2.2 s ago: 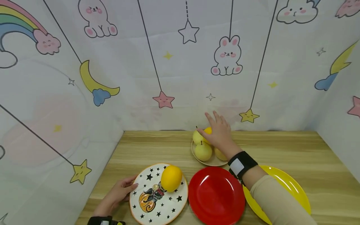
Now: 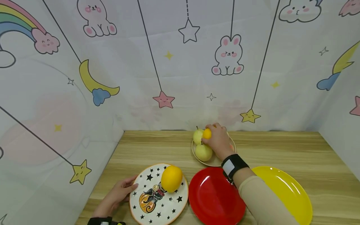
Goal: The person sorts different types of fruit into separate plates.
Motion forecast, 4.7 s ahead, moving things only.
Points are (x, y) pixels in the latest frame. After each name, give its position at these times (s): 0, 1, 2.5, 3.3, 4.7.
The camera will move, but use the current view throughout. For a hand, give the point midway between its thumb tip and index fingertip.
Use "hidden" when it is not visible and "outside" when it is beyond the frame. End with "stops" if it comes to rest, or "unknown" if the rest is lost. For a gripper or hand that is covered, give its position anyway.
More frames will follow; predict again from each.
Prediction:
yellow lemon: (212, 134) (216, 132) (194, 134) (173, 146) (152, 178)
right hand: (201, 133) (206, 129) (183, 133) (163, 147) (142, 181)

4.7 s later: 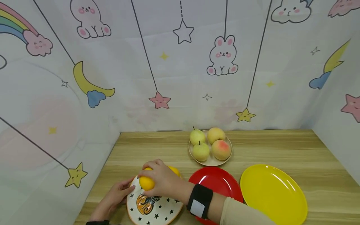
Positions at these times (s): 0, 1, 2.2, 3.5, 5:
yellow lemon: (149, 179) (146, 197) (147, 200) (149, 191) (149, 191)
right hand: (139, 183) (136, 201) (139, 208) (148, 194) (215, 151)

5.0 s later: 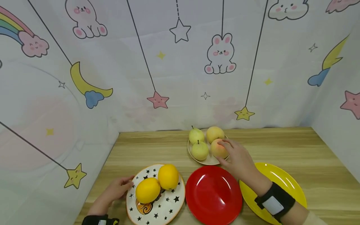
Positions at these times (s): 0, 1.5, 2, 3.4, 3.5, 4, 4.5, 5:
peach with red blush: (220, 149) (220, 149) (220, 149) (219, 148) (219, 148) (219, 147) (227, 138) (232, 139)
right hand: (214, 150) (214, 144) (209, 144) (209, 147) (209, 147) (209, 147) (217, 138) (223, 138)

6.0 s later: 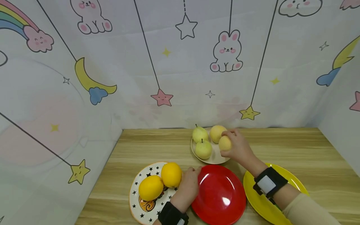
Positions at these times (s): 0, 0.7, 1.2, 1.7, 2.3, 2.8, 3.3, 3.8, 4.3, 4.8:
peach with red blush: (228, 143) (216, 152) (211, 159) (210, 168) (211, 171) (212, 176) stops
right hand: (218, 143) (206, 153) (201, 160) (201, 168) (201, 172) (202, 177) stops

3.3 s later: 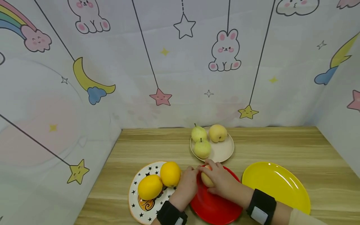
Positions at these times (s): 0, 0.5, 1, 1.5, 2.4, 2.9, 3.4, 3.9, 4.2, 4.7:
right hand: (199, 179) (199, 178) (199, 178) (199, 177) (215, 130) (213, 126) (209, 127) (206, 130) stops

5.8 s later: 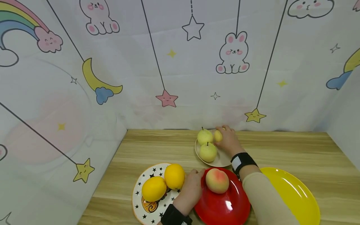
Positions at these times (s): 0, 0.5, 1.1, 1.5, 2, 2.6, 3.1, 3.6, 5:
yellowish peach: (222, 136) (227, 134) (227, 133) (230, 134) (232, 141) (233, 156) (236, 170) (236, 175) (233, 189)
right hand: (212, 135) (216, 133) (217, 132) (220, 133) (221, 140) (221, 155) (222, 169) (223, 174) (220, 192)

